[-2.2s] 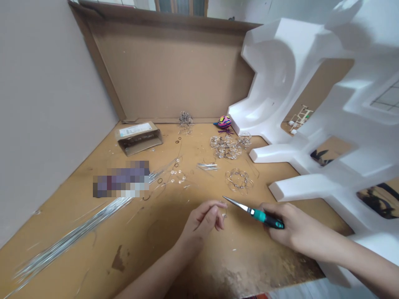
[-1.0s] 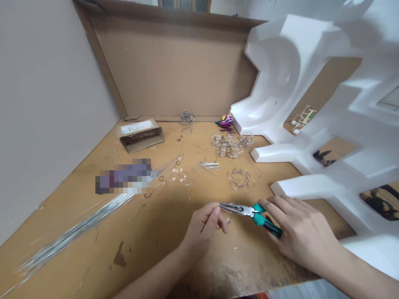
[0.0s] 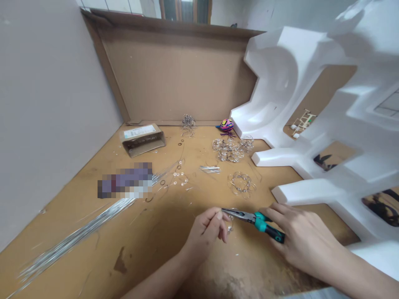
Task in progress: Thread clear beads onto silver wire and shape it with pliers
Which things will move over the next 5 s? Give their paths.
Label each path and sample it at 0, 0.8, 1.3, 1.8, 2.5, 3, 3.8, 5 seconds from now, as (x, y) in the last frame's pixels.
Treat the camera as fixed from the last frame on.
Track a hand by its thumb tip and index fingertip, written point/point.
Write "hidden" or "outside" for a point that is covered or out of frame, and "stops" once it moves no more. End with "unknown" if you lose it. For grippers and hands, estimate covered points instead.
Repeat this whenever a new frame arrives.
teal-handled needle-nose pliers: (256, 219) (231, 217) (234, 221) stops
wire ring with clear beads: (229, 222) (217, 206) (219, 210) (222, 207) (228, 219) (227, 218) (223, 213) (218, 228)
left hand: (224, 211)/(229, 222) (203, 194)/(205, 204) (209, 198)/(216, 208) (213, 200)/(216, 201) (218, 205)/(221, 213) (221, 208)/(224, 214) (218, 204)/(216, 206) (218, 216)/(216, 220)
right hand: (272, 228)/(262, 219) (233, 224)/(230, 209) (226, 203)/(223, 209) (227, 199)/(224, 204) (226, 209)/(226, 212) (226, 210)/(226, 216) (230, 203)/(224, 207) (211, 173)/(213, 171)

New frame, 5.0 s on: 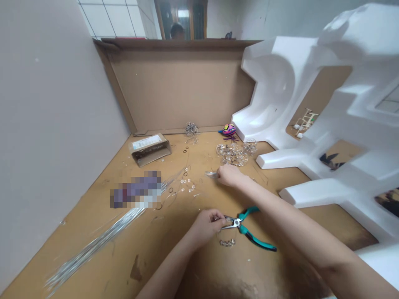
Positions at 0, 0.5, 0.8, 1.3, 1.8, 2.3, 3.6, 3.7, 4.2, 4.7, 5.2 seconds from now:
teal-handled needle-nose pliers: (241, 223) (241, 223) (241, 223) (241, 223) (241, 223) (241, 223) (241, 223) (240, 222) (260, 205) (268, 198) (261, 200)
short silver wire piece: hidden hidden hidden hidden hidden (234, 195) (230, 207) (230, 207) (230, 210) stops
left hand: (227, 221)/(226, 225) (220, 215)/(221, 215) (220, 216)/(221, 215) (213, 200)/(216, 198) (228, 192)/(228, 197) (234, 194)/(229, 196) (232, 203)/(225, 205) (232, 203)/(225, 205) (227, 201)/(223, 204) (228, 206)/(219, 209) (229, 208)/(224, 211)
right hand: (218, 178)/(219, 175) (218, 179)/(219, 176) (223, 181)/(223, 178) (229, 183)/(228, 181) (236, 191)/(233, 194) (238, 200)/(236, 198) (259, 245)/(240, 215) (256, 239)/(241, 217) (277, 207)/(269, 205) (275, 200)/(266, 186) (268, 197)/(261, 187)

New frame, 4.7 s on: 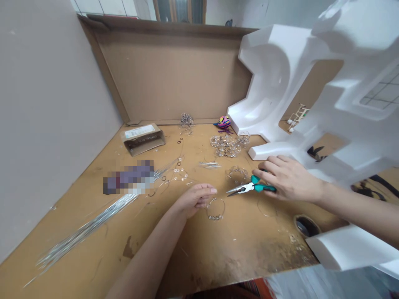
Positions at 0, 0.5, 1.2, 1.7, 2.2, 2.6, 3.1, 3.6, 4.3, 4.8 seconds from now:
teal-handled needle-nose pliers: (254, 185) (248, 187) (246, 188) (254, 193) (251, 184) (241, 195) (240, 196) (250, 205) (245, 201) (255, 199)
short silver wire piece: (219, 194) (220, 197) (219, 198) (225, 199) hidden hidden hidden hidden (230, 200) (225, 192)
left hand: (217, 192)/(209, 195) (218, 194)/(213, 197) (218, 196)/(214, 199) (225, 195)/(221, 198) (219, 188)/(212, 196) (220, 188)/(212, 196) (221, 189)/(213, 197) (220, 193)/(217, 201) (228, 198)/(222, 205) (226, 197)/(221, 201)
right hand: (260, 186)/(253, 174) (255, 183)/(248, 175) (255, 182)/(247, 177) (270, 196)/(268, 194) (260, 188)/(251, 174) (251, 190)/(242, 184) (252, 194)/(243, 187) (261, 211)/(241, 196) (245, 202)/(241, 195) (227, 193)/(224, 193)

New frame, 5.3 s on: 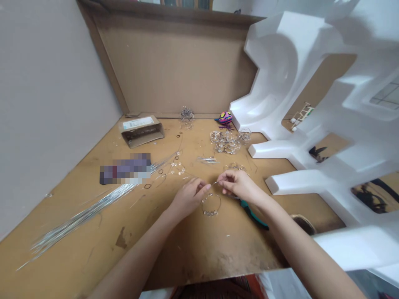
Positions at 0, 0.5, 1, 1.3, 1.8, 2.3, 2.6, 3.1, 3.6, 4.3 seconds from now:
wire ring with clear beads: (211, 204) (214, 209) (212, 209) (212, 206) (213, 204) (205, 191) (207, 191) (211, 190) (210, 190) (213, 188)
short silver wire piece: (215, 184) (215, 186) (215, 194) (214, 193) (213, 190) hidden hidden hidden hidden hidden
left hand: (208, 186)/(207, 190) (206, 203)/(202, 200) (205, 201)/(208, 194) (205, 201)/(211, 192) (212, 196)/(212, 201) (196, 179)/(197, 181) (200, 182)/(201, 183) (203, 185)/(203, 183) (199, 183)/(201, 181) (201, 183)/(200, 184)
right hand: (219, 184)/(218, 185) (220, 188)/(218, 189) (221, 193)/(217, 195) (220, 193)/(218, 195) (216, 189)/(215, 191) (213, 195)/(208, 194) (213, 187)/(210, 186) (216, 185)/(216, 187) (214, 186)/(212, 186) (220, 177)/(216, 178)

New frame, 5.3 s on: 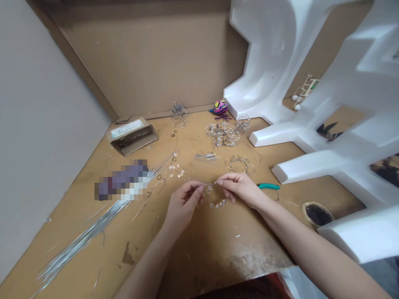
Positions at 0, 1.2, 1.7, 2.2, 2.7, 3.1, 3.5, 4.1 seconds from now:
wire ring with clear beads: (216, 195) (211, 196) (210, 197) (210, 196) (213, 197) (213, 198) (208, 200) (203, 203)
left hand: (203, 189)/(205, 189) (205, 188)/(203, 192) (204, 188)/(203, 193) (204, 189)/(204, 194) (206, 194)/(210, 194) (208, 195)/(212, 195) (204, 187)/(206, 191) (200, 184)/(206, 187)
right hand: (218, 182)/(217, 185) (218, 195)/(211, 186) (217, 194)/(210, 191) (216, 188)/(214, 188) (215, 191)/(216, 198) (217, 188)/(214, 192) (215, 189)/(210, 193) (213, 191)/(210, 198)

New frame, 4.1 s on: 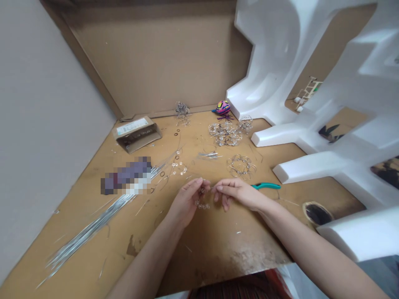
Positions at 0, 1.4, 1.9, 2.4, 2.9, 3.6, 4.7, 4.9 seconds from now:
teal-handled needle-nose pliers: (254, 188) (254, 195) (252, 195) (252, 196) (256, 192) (256, 192) (229, 183) (227, 185)
wire ring with clear beads: (205, 199) (210, 205) (209, 204) (209, 204) (210, 204) (207, 201) (216, 209) (216, 205)
left hand: (202, 180)/(208, 184) (207, 186)/(213, 194) (208, 187)/(213, 194) (209, 187)/(215, 196) (207, 187)/(213, 196) (208, 187)/(217, 188) (217, 196)/(218, 193) (222, 200)/(221, 197)
right hand: (215, 187)/(212, 194) (268, 201)/(261, 196) (267, 200)/(264, 198) (269, 199)/(262, 197) (273, 197)/(262, 195) (272, 198)/(259, 192) (225, 199)/(225, 191) (225, 201)/(225, 193)

